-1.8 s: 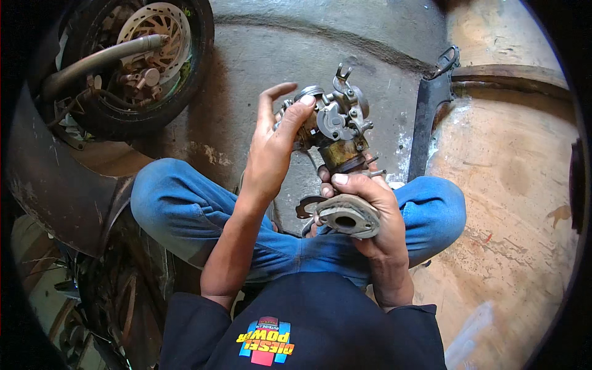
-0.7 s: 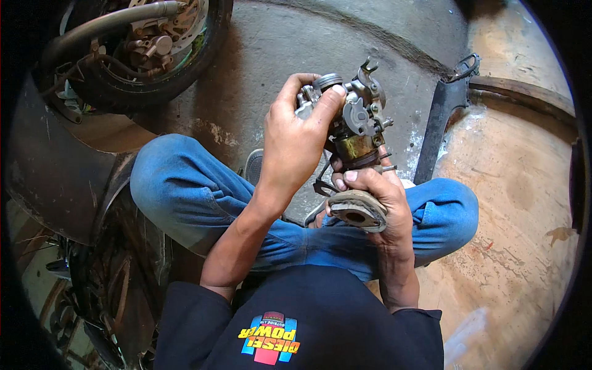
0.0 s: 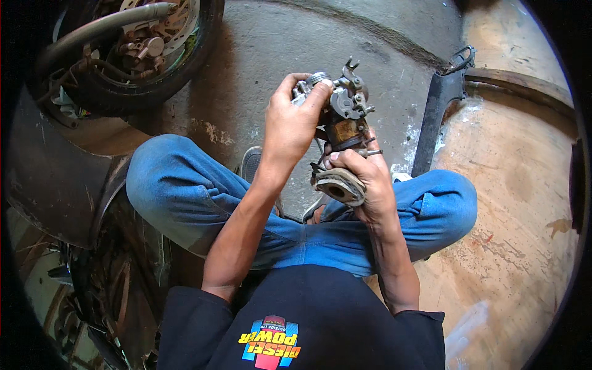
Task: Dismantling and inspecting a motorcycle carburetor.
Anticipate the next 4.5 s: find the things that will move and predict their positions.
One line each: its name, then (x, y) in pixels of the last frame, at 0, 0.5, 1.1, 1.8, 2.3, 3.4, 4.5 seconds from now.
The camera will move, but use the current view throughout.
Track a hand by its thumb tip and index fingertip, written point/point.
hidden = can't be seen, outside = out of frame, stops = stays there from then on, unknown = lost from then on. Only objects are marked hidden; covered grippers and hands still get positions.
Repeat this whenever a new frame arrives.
metal carburetor with black wire: (338, 98) (332, 95) (313, 92) (301, 97) (270, 117) (302, 103) (308, 109)
curved metal intake manifold: (342, 173) (356, 163) (345, 142) (332, 146) (314, 174) (294, 137) (302, 144)
left hand: (324, 82)/(318, 84) (331, 84)/(323, 72) (317, 69)/(278, 51) (333, 118)/(311, 75) (306, 140)/(288, 93) (259, 78)/(281, 82) (292, 79)/(305, 91)
right hand: (336, 154)/(347, 132) (346, 139)/(362, 113) (318, 143)/(355, 112) (307, 149)/(334, 121) (290, 184)/(298, 138) (291, 123)/(294, 129) (298, 129)/(306, 134)

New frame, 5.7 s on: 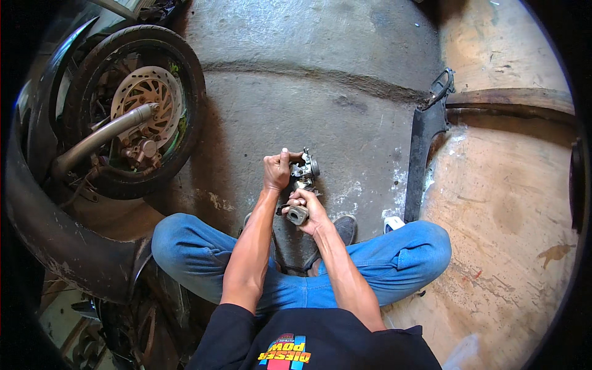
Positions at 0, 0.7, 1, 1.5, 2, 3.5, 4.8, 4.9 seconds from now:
metal carburetor with black wire: (304, 168) (306, 168) (302, 201) stops
curved metal intake manifold: (299, 207) (302, 252) (361, 233) (336, 209) (265, 212) (273, 258) (285, 209) (285, 209)
metal band clamp ring: hidden hidden (371, 211) (336, 183) (260, 182) (293, 261) hidden hidden
left hand: (286, 148)/(298, 153) (299, 133)/(304, 151) (255, 91)/(288, 110) (230, 185)/(287, 155) (206, 184)/(271, 151) (184, 208)/(259, 195) (243, 179)/(269, 195) (242, 178)/(267, 191)
right hand: (293, 193)/(296, 194) (296, 242)/(299, 243) (345, 226)/(348, 219) (309, 228)/(352, 166) (251, 224)/(280, 162) (249, 288)/(276, 231) (331, 176)/(303, 189) (331, 176)/(302, 190)

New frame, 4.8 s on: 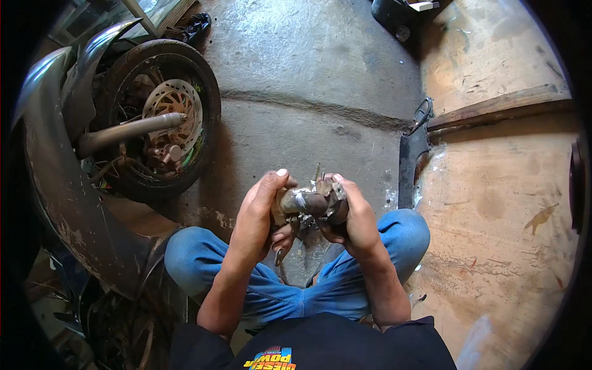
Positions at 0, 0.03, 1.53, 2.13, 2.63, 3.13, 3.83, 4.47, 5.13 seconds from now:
curved metal intake manifold: (309, 202) (309, 201) (299, 191) (294, 195) (292, 184) (285, 181) (300, 184) (287, 181) (300, 196)
metal band clamp ring: hidden hidden (321, 201) (325, 197) (326, 181) (312, 176) (312, 175) (312, 173) (336, 191)
left hand: (280, 172)/(297, 189) (279, 171)/(295, 186) (279, 159)/(282, 179) (284, 173)/(304, 188) (269, 167)/(287, 182) (271, 168)/(286, 177) (270, 170)/(280, 184) (273, 171)/(288, 178) (270, 175)/(286, 189)
right hand: (344, 175)/(321, 188) (344, 175)/(321, 188) (337, 170)/(304, 190) (294, 212)/(324, 172) (309, 182)/(315, 169) (310, 187)/(319, 157) (337, 160)/(317, 169) (309, 205)/(331, 154) (320, 187)/(327, 177)

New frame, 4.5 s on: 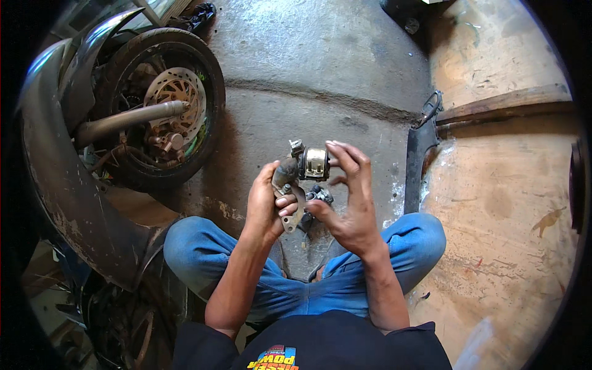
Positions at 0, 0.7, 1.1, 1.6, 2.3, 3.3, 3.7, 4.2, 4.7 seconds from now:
curved metal intake manifold: (290, 171) (302, 187) (295, 187) (297, 186) (300, 190) (284, 182) (292, 178) (264, 172) (323, 175)
metal band clamp ring: (315, 164) (340, 182) (332, 179) (336, 180) (342, 183) (308, 173) (318, 164) (284, 154) (335, 162)
left hand: (275, 161)/(290, 168) (271, 164)/(288, 179) (266, 161)/(281, 174) (266, 162)/(279, 178) (265, 164)/(278, 179) (266, 165)/(293, 173) (277, 170)/(297, 176) (243, 161)/(270, 169) (305, 175)/(305, 181)
right hand: (311, 196)/(334, 143) (323, 178)/(330, 167) (315, 190)/(324, 163) (316, 193)/(322, 166) (329, 183)/(320, 171) (324, 189)/(331, 145) (306, 183)/(327, 144) (348, 156)/(355, 144) (312, 180)/(309, 180)

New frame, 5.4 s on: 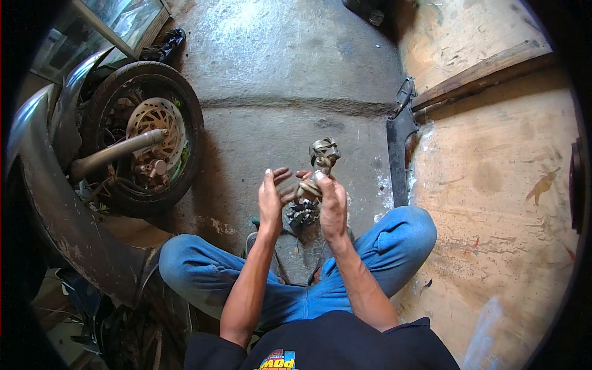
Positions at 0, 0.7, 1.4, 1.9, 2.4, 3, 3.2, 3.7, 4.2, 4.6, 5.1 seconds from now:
metal carburetor with black wire: (302, 214) (302, 214) (302, 214) (302, 214) (302, 214) (302, 214) (302, 214) (304, 204) (285, 204) (276, 200) (267, 192)
curved metal intake manifold: (317, 173) (302, 175) (303, 172) (309, 167) (314, 168) (341, 167) (341, 171) (335, 177) (326, 178) (302, 211) (297, 214)
metal band clamp ring: (324, 149) (310, 154) (325, 152) (335, 152) (355, 174) (375, 198) stops
left hand: (268, 171)/(287, 170) (274, 175)/(304, 173) (269, 177)/(293, 165) (286, 176)/(296, 168) (278, 172)/(289, 172) (298, 189)/(293, 181) (301, 195)/(290, 183) (315, 216)/(299, 194) (281, 193)/(276, 191) (263, 185)/(263, 184) (259, 179)/(269, 181)
right hand: (324, 174)/(306, 178) (291, 188)/(306, 175) (295, 183)/(307, 175) (300, 177)/(307, 168) (323, 167)/(315, 163) (355, 166)/(347, 162) (359, 166)/(343, 162) (353, 171)/(333, 168) (325, 181)/(318, 198) (299, 220)/(307, 220) (292, 223)/(305, 210)

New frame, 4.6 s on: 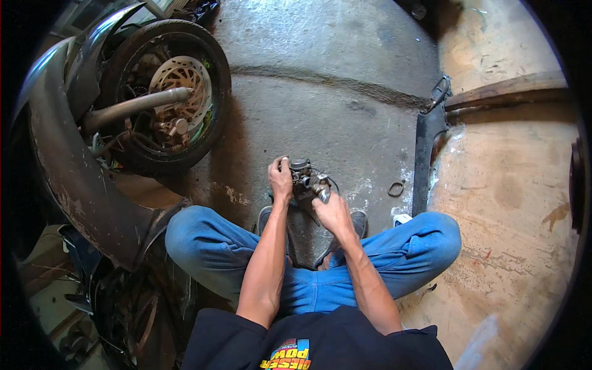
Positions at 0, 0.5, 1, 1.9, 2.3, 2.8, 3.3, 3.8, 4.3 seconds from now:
metal carburetor with black wire: (301, 175) (291, 162) (290, 145) (302, 149) (308, 150) (310, 147) (302, 145) (295, 146) (296, 146)
curved metal intake manifold: (322, 191) (316, 194) (314, 194) (308, 196) (306, 196) (303, 202) (299, 205) (300, 200) (314, 199)
left hand: (284, 158)/(284, 158) (282, 152)/(292, 155) (283, 154)/(294, 161) (269, 163)/(288, 165) (272, 163)/(286, 167) (269, 164)/(284, 170) (262, 163)/(278, 170) (267, 165)/(280, 176) (276, 167)/(288, 174)
right hand: (317, 199)/(326, 200) (310, 202)/(324, 191) (311, 204)/(324, 194) (302, 205)/(320, 193) (308, 207)/(318, 188) (309, 212)/(316, 195) (301, 212)/(309, 193) (297, 208)/(308, 188) (308, 209)/(322, 195)

